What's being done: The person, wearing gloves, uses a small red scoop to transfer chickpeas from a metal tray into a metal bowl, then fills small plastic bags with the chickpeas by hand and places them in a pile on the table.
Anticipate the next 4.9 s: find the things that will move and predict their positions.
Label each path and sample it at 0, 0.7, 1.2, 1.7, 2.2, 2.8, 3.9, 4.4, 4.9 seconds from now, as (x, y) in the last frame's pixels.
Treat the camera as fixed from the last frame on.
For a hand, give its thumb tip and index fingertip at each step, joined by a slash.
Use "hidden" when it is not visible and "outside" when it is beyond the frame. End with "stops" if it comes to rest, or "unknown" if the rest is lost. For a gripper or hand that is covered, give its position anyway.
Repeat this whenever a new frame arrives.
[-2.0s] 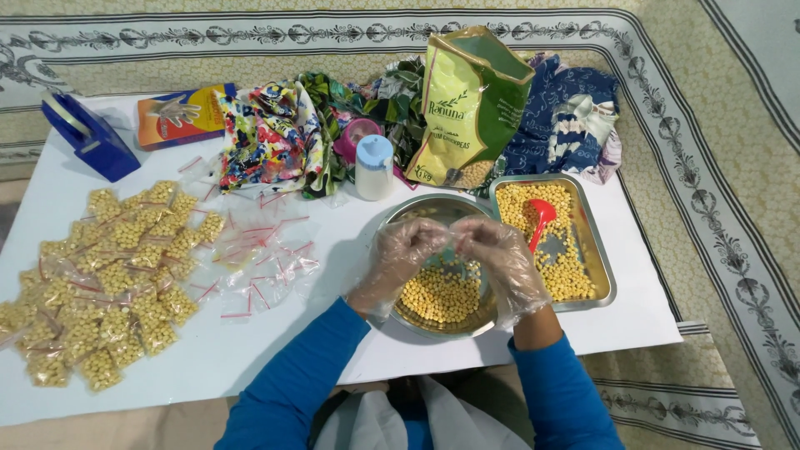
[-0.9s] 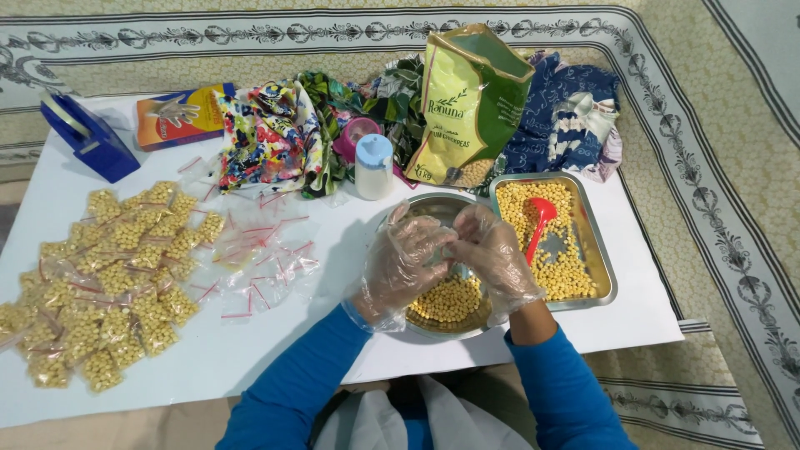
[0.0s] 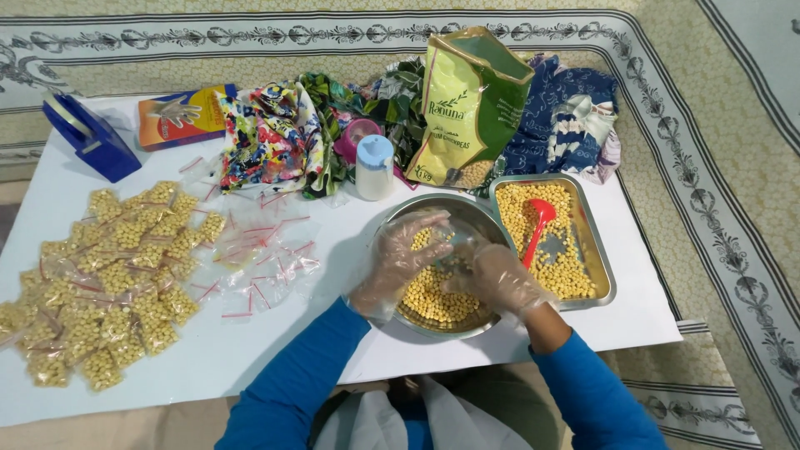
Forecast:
left hand: (455, 246)/(447, 215) (455, 252)/(446, 218) (472, 244)/(463, 214) (459, 236)/(455, 204) (439, 218)/(440, 187) (462, 236)/(465, 206) (450, 240)/(449, 211) (455, 252)/(463, 243) (463, 258)/(451, 248)
right hand: (444, 286)/(446, 253) (474, 259)/(465, 251) (464, 229)/(453, 219) (466, 215)/(462, 202) (420, 295)/(417, 270) (468, 234)/(458, 229) (453, 230)/(448, 225) (443, 231)/(435, 218) (442, 224)/(436, 212)

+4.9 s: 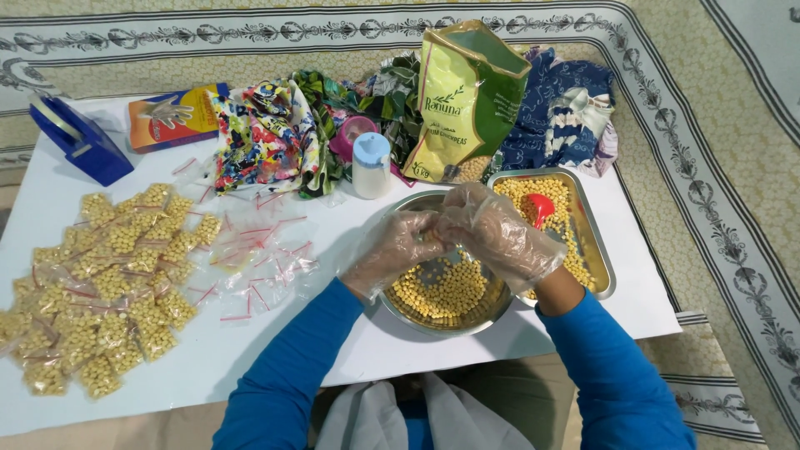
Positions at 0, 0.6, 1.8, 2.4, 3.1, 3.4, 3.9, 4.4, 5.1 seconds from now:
small clear zip bag: (429, 234) (429, 230) (430, 233) (436, 234) (446, 234) (431, 232) (343, 240) (183, 284) (118, 242)
left hand: (459, 253)/(447, 242) (452, 233)/(455, 213) (460, 240)/(457, 225) (460, 252)/(457, 223) (465, 231)/(463, 235) (444, 213)/(442, 226) (334, 221)/(340, 229) (153, 270)/(174, 273) (108, 255)/(92, 241)
right hand: (437, 218)/(431, 206) (444, 281)/(456, 255) (440, 221)/(430, 213) (451, 226)/(449, 226) (451, 224)/(447, 221) (436, 221)/(437, 210) (349, 218)/(351, 214) (182, 268)/(186, 262) (118, 199)/(132, 204)

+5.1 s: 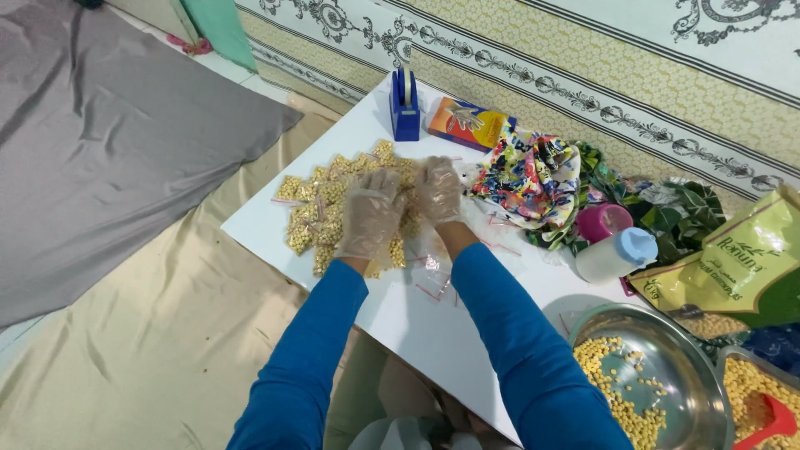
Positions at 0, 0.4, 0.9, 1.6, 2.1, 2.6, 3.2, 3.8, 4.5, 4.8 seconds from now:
small clear zip bag: hidden hidden (461, 238) (500, 245) (632, 313) (726, 372) (713, 350) (733, 367) (731, 366) (746, 358)
left hand: (401, 199)/(396, 183) (407, 205)/(401, 186) (454, 238)/(450, 224) (492, 239)/(492, 241) (625, 317)/(618, 278) (739, 367)/(758, 346) (697, 359)/(727, 321) (733, 383)/(749, 334) (729, 386)/(757, 335) (763, 373)/(731, 345)
right hand: (424, 165)/(429, 174) (423, 179)/(423, 168) (466, 238)/(462, 221) (498, 251)/(501, 225) (656, 315)/(655, 317) (727, 366)/(719, 372) (736, 343)/(719, 349) (754, 363)/(742, 368) (750, 362)/(737, 362) (774, 361)/(756, 357)

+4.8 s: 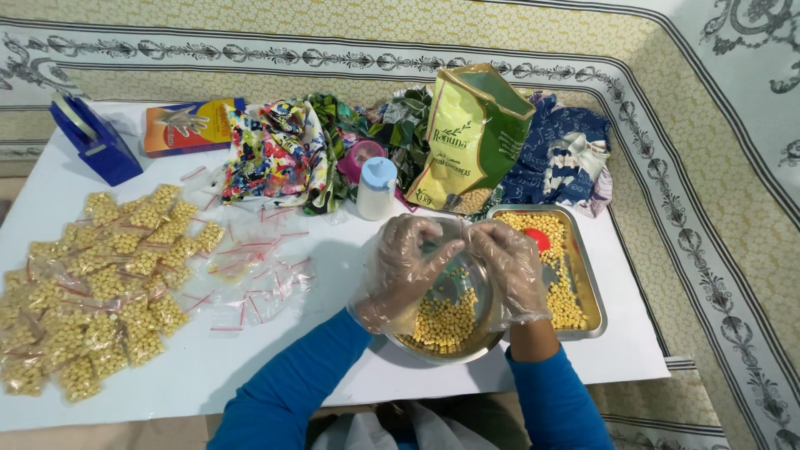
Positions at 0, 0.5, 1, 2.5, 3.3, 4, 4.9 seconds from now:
small clear zip bag: (452, 238) (454, 251) (450, 252) (452, 255) (453, 247) (456, 258) (448, 253)
left hand: (462, 245)/(438, 234) (462, 242)/(454, 236) (456, 242)/(451, 243) (464, 238)/(466, 244) (457, 251)/(456, 255) (451, 251)/(454, 228) (456, 266)/(452, 234)
right hand: (469, 229)/(463, 231) (453, 238)/(448, 240) (449, 243)/(443, 246) (440, 249)/(444, 239) (444, 247)/(447, 240) (457, 258)/(465, 241) (440, 255)/(462, 237)

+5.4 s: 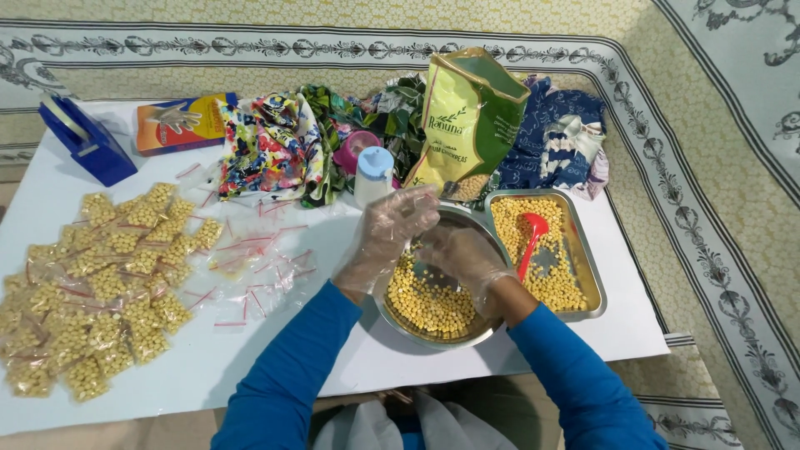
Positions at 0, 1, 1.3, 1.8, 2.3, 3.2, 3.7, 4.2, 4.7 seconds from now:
small clear zip bag: (419, 225) (439, 240) (441, 240) (441, 237) (437, 245) (439, 252) (437, 241) (436, 235) (437, 232)
left hand: (441, 215)/(432, 187) (464, 248)/(459, 212) (462, 251)/(460, 213) (453, 239)/(455, 222) (441, 223)/(460, 217) (448, 252)/(440, 248) (454, 262)/(458, 227) (441, 225)/(450, 200) (449, 246)/(450, 209)
right hand: (416, 262)/(421, 247) (452, 298)/(449, 292) (472, 252)/(465, 248) (455, 230)/(449, 218) (441, 332)/(444, 270) (447, 239)/(437, 236) (468, 248)/(463, 243) (436, 323)/(434, 289) (474, 265)/(463, 255)

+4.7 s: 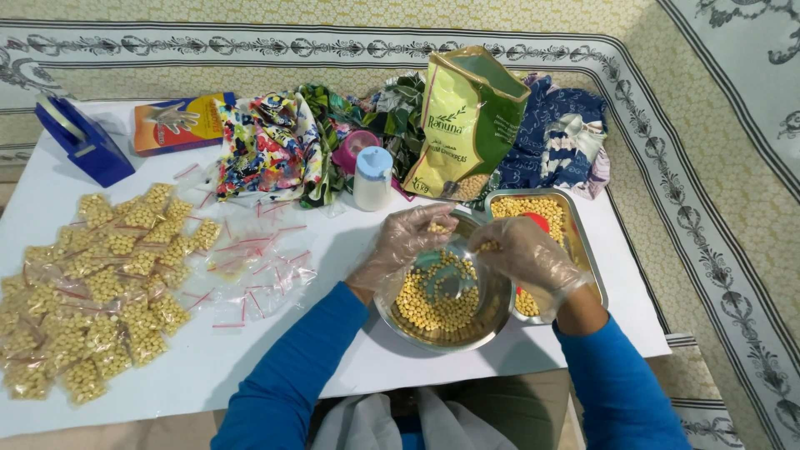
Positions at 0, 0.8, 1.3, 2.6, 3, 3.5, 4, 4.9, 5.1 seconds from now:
small clear zip bag: (438, 231) (440, 236) (441, 240) (435, 269) (359, 283) (218, 322) (28, 297) hidden hidden
left hand: (450, 245)/(450, 208) (446, 245)/(450, 225) (454, 266)/(464, 241) (437, 253)/(437, 244) (357, 260)/(356, 260) (197, 304)/(206, 302) (11, 305)/(12, 296) (154, 267)/(142, 254) (206, 275)/(184, 260)
right hand: (475, 265)/(464, 254) (445, 234)/(439, 229) (447, 240)/(446, 231) (433, 260)/(434, 257) (363, 273)/(359, 270) (218, 302)/(221, 297) (108, 229)/(110, 231) (161, 227)/(154, 218) (207, 264)/(198, 243)

